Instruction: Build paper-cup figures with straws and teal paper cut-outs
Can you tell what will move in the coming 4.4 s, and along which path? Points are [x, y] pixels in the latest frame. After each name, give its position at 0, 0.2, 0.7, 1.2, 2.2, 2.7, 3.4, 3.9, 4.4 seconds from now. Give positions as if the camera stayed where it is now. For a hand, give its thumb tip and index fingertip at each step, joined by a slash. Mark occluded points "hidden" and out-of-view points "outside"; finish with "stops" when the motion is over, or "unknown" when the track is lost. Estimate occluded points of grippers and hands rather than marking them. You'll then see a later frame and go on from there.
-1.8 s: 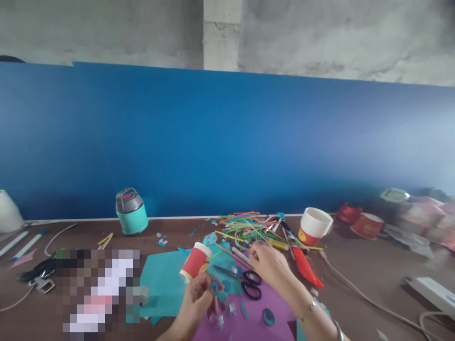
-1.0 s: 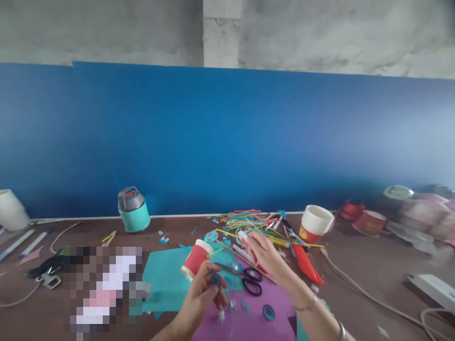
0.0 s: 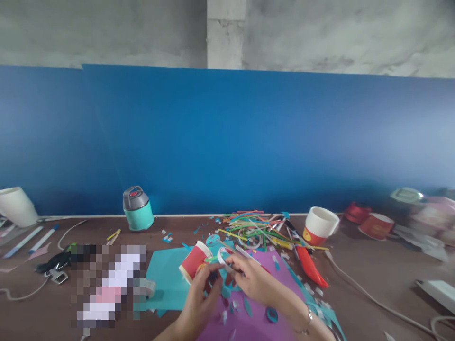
thin white tape roll: [225, 258] [227, 258] [229, 256] [226, 263] [266, 246] [271, 258] stops
small teal paper circle: [213, 278] [213, 278] hidden hidden hidden hidden hidden hidden [227, 261]
left hand: [222, 277]/[225, 269] [221, 276]/[222, 263] [221, 277]/[225, 269] [221, 274]/[217, 282] [228, 249]/[226, 259] [230, 253]/[229, 260] [219, 252]/[221, 251] [221, 254]/[221, 252] [229, 261]/[230, 268]
right hand: [232, 270]/[224, 271] [236, 272]/[224, 271] [237, 274]/[224, 269] [231, 279]/[222, 281] [261, 252]/[255, 254] [239, 257]/[237, 263] [235, 277]/[232, 281] [236, 267]/[231, 270] [235, 255]/[234, 262]

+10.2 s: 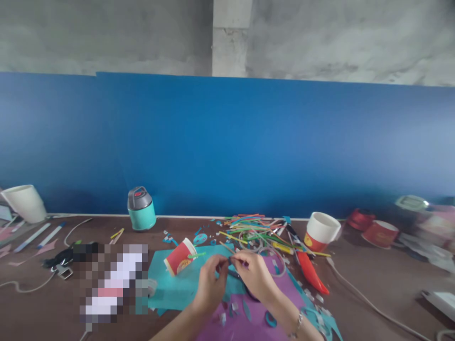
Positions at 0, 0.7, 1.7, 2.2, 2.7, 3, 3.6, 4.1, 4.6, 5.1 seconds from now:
small teal paper circle: [230, 260] [231, 260] [230, 260] [229, 259] [229, 262] [231, 259] [228, 263] [231, 259] [232, 254] [236, 250]
left hand: [226, 262]/[229, 268] [229, 262]/[230, 269] [231, 263]/[228, 270] [229, 261]/[230, 269] [228, 263]/[230, 272] [228, 261]/[230, 270] [222, 254]/[221, 265] [229, 254]/[225, 262] [227, 250]/[225, 260] [181, 262]/[178, 252]
right hand: [234, 258]/[228, 268] [233, 260]/[232, 263] [233, 258]/[231, 262] [235, 259]/[229, 264] [235, 260]/[230, 270] [241, 255]/[236, 259] [233, 261]/[230, 264] [235, 258]/[239, 265] [233, 252]/[236, 258] [238, 251]/[241, 254]

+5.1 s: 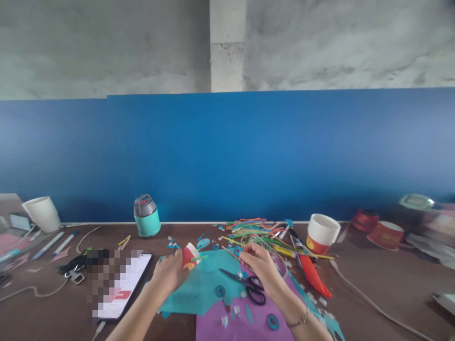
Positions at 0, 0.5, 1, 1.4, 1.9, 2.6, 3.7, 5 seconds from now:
red paper cup figure with straws and teal face: [188, 257] [218, 256] [223, 262] [224, 263] [225, 264] [225, 265] [230, 257] [224, 265]
small teal paper circle: [238, 254] [245, 242] [246, 243] [245, 245] [245, 241] [246, 246] [250, 235] [239, 240]
left hand: [185, 267]/[182, 258] [223, 263]/[207, 251] [226, 272]/[211, 250] [228, 273]/[213, 252] [229, 275]/[213, 252] [231, 275]/[213, 252] [205, 247]/[212, 249] [215, 250]/[214, 255]
right hand: [240, 255]/[242, 258] [247, 241]/[248, 242] [247, 242]/[248, 247] [247, 245]/[247, 248] [245, 242]/[248, 238] [243, 244]/[248, 257] [233, 260]/[230, 249] [226, 272]/[226, 259]

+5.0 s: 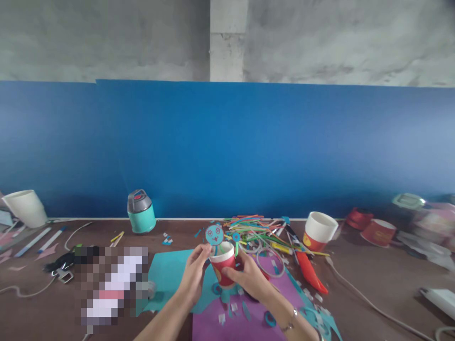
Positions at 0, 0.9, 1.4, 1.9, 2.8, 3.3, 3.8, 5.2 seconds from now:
red paper cup figure with straws and teal face: [224, 264] [222, 258] [219, 250] stops
thin white tape roll: [270, 262] [265, 258] [261, 255] [254, 254] [240, 253] [238, 258] [236, 259] [270, 264]
small teal paper circle: [216, 289] hidden hidden [219, 275] [217, 270] [215, 271] [214, 273] [217, 269]
left hand: [212, 247]/[211, 252] [220, 289]/[230, 290] [213, 292]/[223, 289] [225, 261]/[225, 254] [230, 267]/[228, 252] [233, 261]/[228, 270] [228, 264]/[226, 274] [219, 250]/[226, 258]
right hand: [223, 269]/[223, 255] [256, 259]/[250, 263] [268, 266]/[264, 268] unknown

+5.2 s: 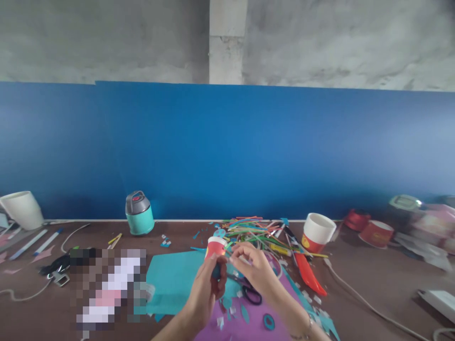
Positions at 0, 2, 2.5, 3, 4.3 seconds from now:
small teal paper circle: [216, 271] [226, 260] [226, 262] [224, 258] [230, 267]
left hand: [218, 251]/[225, 260] [220, 258]/[223, 247] [226, 259]/[224, 275] [224, 257]/[222, 267] [226, 271]/[230, 279]
right hand: [233, 254]/[234, 262] [228, 270]/[228, 273] [229, 262]/[229, 267] [233, 256]/[232, 260] [236, 273]/[237, 280]

